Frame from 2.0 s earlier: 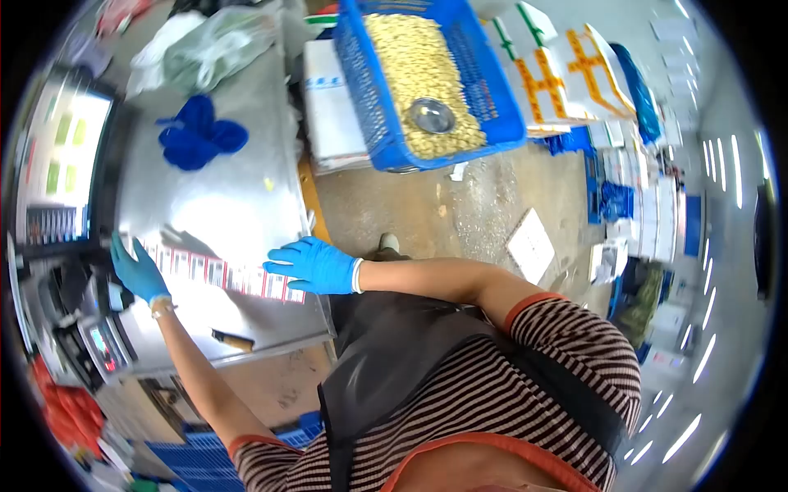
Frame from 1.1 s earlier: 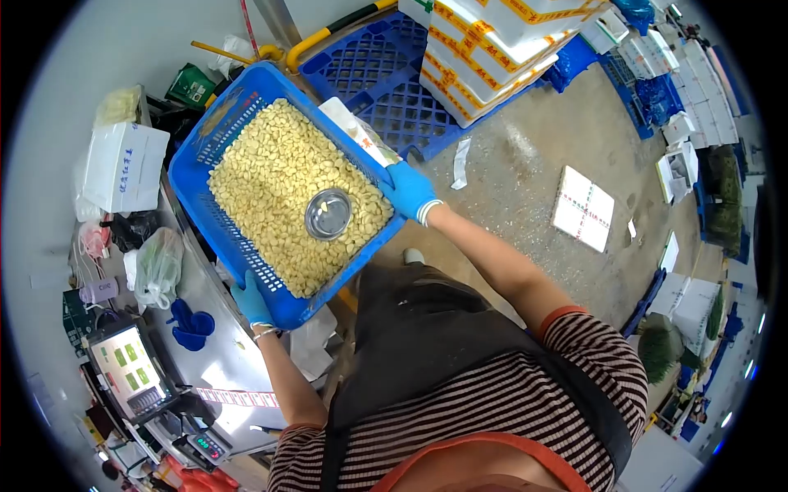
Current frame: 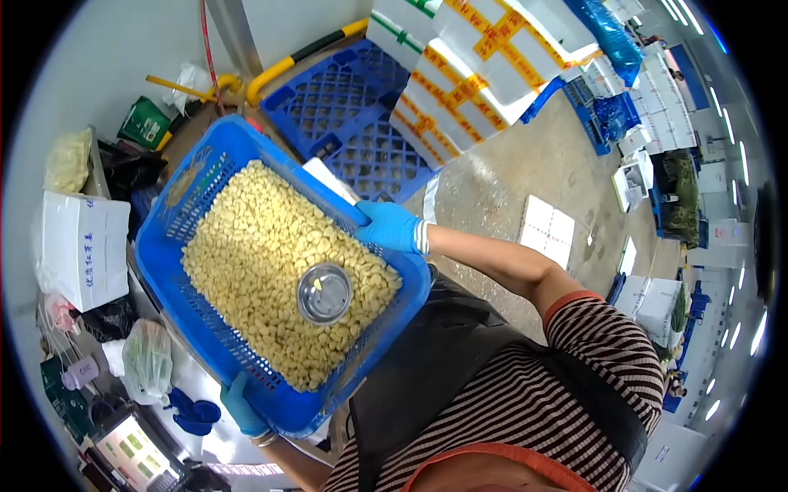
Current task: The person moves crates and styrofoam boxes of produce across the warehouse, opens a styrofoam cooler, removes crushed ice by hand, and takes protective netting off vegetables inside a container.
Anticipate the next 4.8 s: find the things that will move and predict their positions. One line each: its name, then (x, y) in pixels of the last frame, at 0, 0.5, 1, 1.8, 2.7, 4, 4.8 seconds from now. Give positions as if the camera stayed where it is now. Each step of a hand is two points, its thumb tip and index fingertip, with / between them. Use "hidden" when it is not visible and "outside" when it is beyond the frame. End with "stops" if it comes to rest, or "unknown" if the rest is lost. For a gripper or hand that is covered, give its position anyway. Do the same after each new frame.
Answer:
blue plastic crate of peeled garlic: (286, 273) (276, 257) (272, 113) (316, 65) (341, 43) hidden hidden
left hand: (243, 375)/(241, 368) (234, 367)/(232, 355) (203, 274)/(205, 266) (271, 99)/(268, 100) (331, 209)/(334, 204) (649, 50)/(643, 50) (612, 3)/(599, 2)
right hand: (358, 233)/(359, 219) (355, 211)/(358, 202) (352, 118)/(350, 120) (363, 84)/(365, 85) (432, 174)/(432, 173) (697, 115)/(689, 105) (620, 10)/(607, 10)

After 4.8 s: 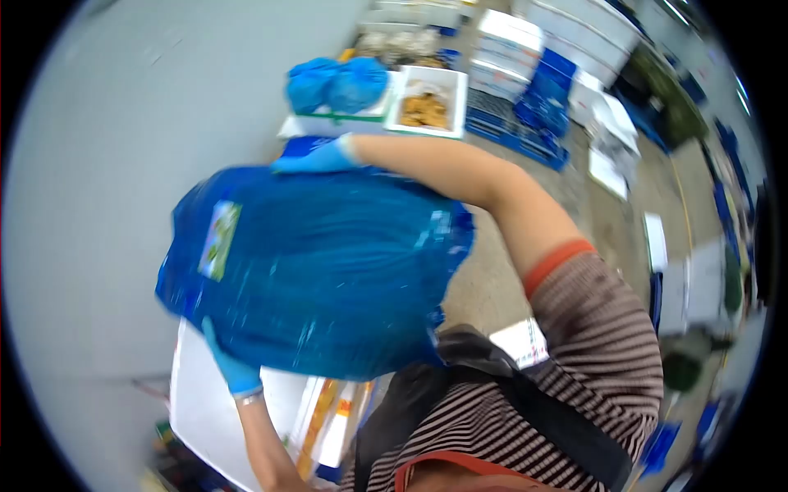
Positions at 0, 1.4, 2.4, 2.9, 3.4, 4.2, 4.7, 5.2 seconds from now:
large blue plastic bag of produce: (318, 264) (579, 196) (655, 207) (681, 206) (704, 190) (720, 205) (727, 197) (733, 228)
left hand: (208, 321)/(222, 297) (585, 202)/(581, 177) (648, 142)/(657, 147) (675, 153)/(681, 159) (704, 150)/(709, 158) (721, 170)/(726, 179) (732, 177)/(735, 184) (742, 208)/(744, 215)
right hand: (278, 171)/(285, 181) (616, 211)/(615, 204) unknown

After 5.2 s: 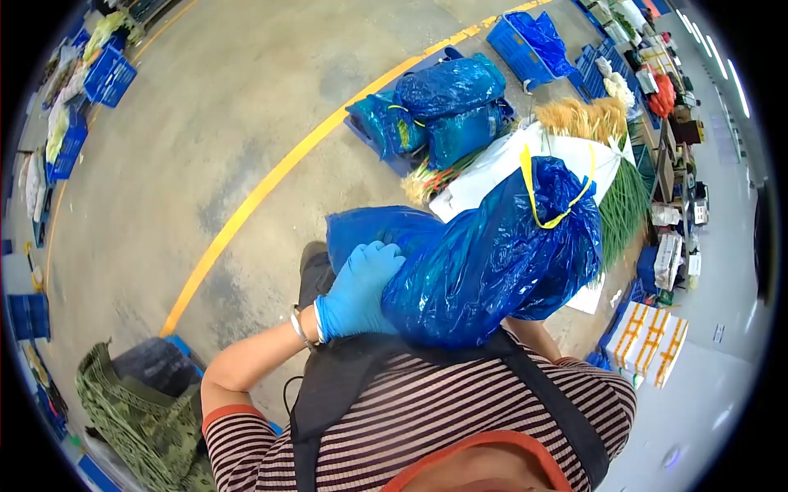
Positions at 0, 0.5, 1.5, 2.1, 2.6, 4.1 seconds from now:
large blue plastic bag of produce: (474, 264) (429, 152) (462, 91) (447, 105) stops
left hand: (405, 319)/(408, 267) (348, 97)/(367, 75) (411, 99)/(405, 97) (363, 87)/(362, 90) (388, 176)/(390, 175) (523, 234)/(547, 231)

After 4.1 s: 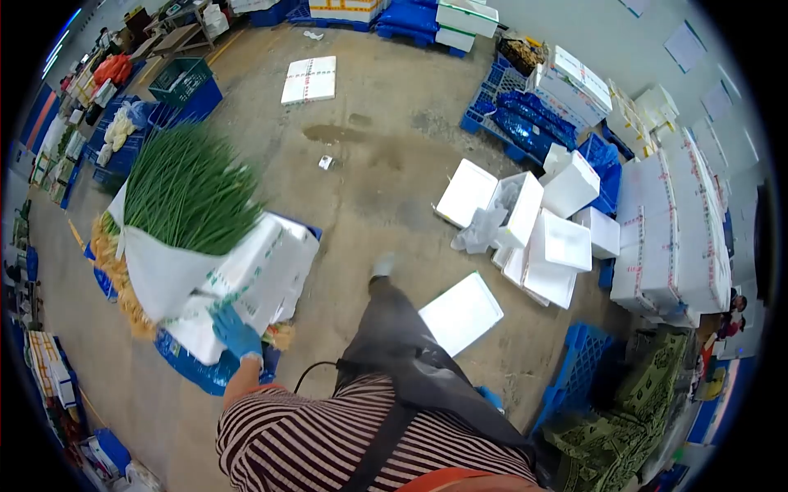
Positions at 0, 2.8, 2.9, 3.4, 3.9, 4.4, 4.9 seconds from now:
left hand: (243, 325)/(224, 304) (230, 11)/(230, 14) outside (226, 26)/(227, 28) outside outside outside
right hand: (476, 390)/(475, 387) (305, 29)/(304, 31) (288, 48)/(285, 49) (296, 6)/(296, 9) (309, 12)/(305, 12) outside outside

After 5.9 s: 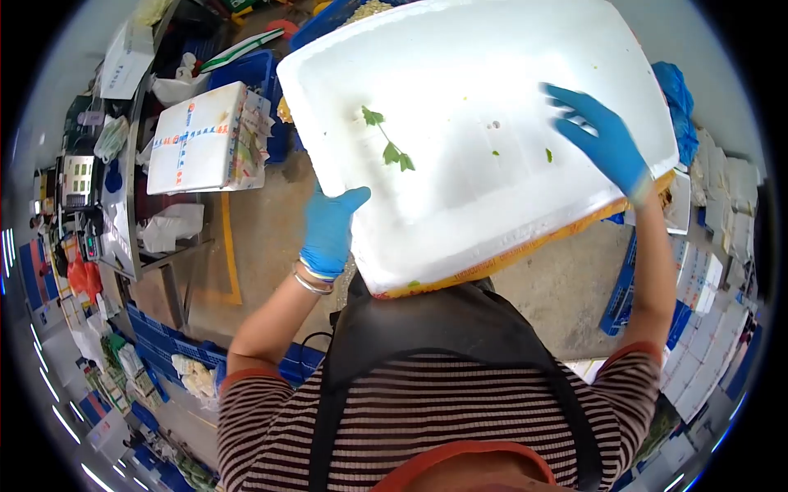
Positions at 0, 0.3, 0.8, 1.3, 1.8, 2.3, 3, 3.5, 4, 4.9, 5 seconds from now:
open white styrofoam box with orange tape: (474, 141) (482, 146) (373, 129) (164, 166) (165, 150) (226, 112) stops
green leafy celery sprig: (387, 139) (380, 142) (261, 190) (254, 206) (427, 260) (488, 31) (192, 348) (171, 350) (156, 351) (100, 297) (97, 289)
left hand: (366, 192)/(363, 170) (362, 215)/(345, 194) (254, 256)/(253, 245) (162, 236)/(166, 230) (151, 220)/(163, 216) (273, 288)/(255, 286) (186, 353)/(180, 343) (169, 344)/(171, 337) (156, 351)/(157, 347) (98, 285)/(102, 296) (96, 281)/(101, 287)
right hand: (555, 126)/(550, 96) (371, 142)/(394, 131) (280, 167)/(290, 157) (318, 140)/(335, 140) (433, 250)/(432, 246) (496, 22)/(490, 20) (195, 334)/(196, 340) (159, 342)/(159, 349) (118, 283)/(121, 279) (114, 279)/(115, 278) (114, 283)/(115, 282)

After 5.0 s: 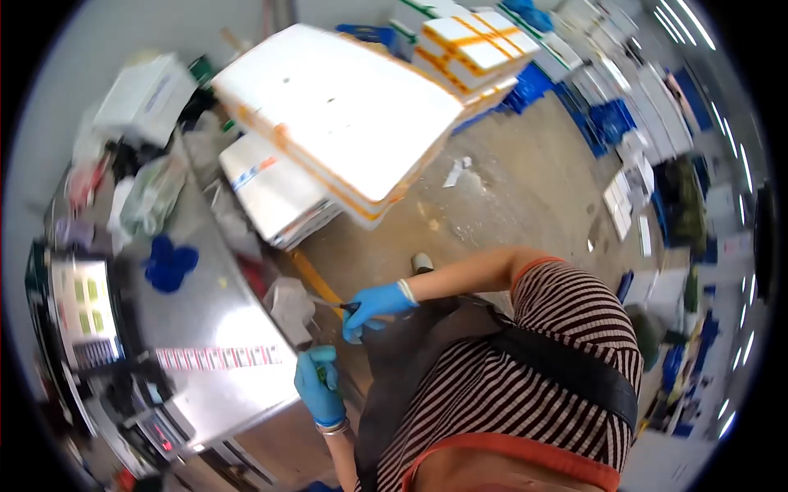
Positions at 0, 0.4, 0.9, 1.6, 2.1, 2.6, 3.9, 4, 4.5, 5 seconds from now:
green leafy celery sprig: (321, 373) (484, 228) (557, 148) (571, 180) (609, 160) (599, 119) hidden hidden hidden hidden
curved knife with wooden handle: (340, 306) (528, 166) (561, 152) (577, 188) (614, 165) (602, 124) hidden hidden (499, 25) (527, 47)
left hand: (306, 357)/(332, 358) (546, 154)/(544, 144) (558, 128)/(554, 119) (508, 55)/(496, 44) (494, 60)/(485, 46) (500, 62)/(492, 61) (553, 68)/(545, 56) (538, 58)/(529, 42) (518, 58)/(506, 40) (521, 59)/(510, 39)
right hand: (354, 327)/(348, 332) (529, 164)/(523, 169) (561, 146)/(554, 141) (573, 178)/(569, 177) (611, 158)/(608, 157) (602, 119)/(598, 118) (542, 44)/(540, 46) (529, 35)/(527, 35) (501, 21)/(499, 24) (530, 44)/(527, 48)

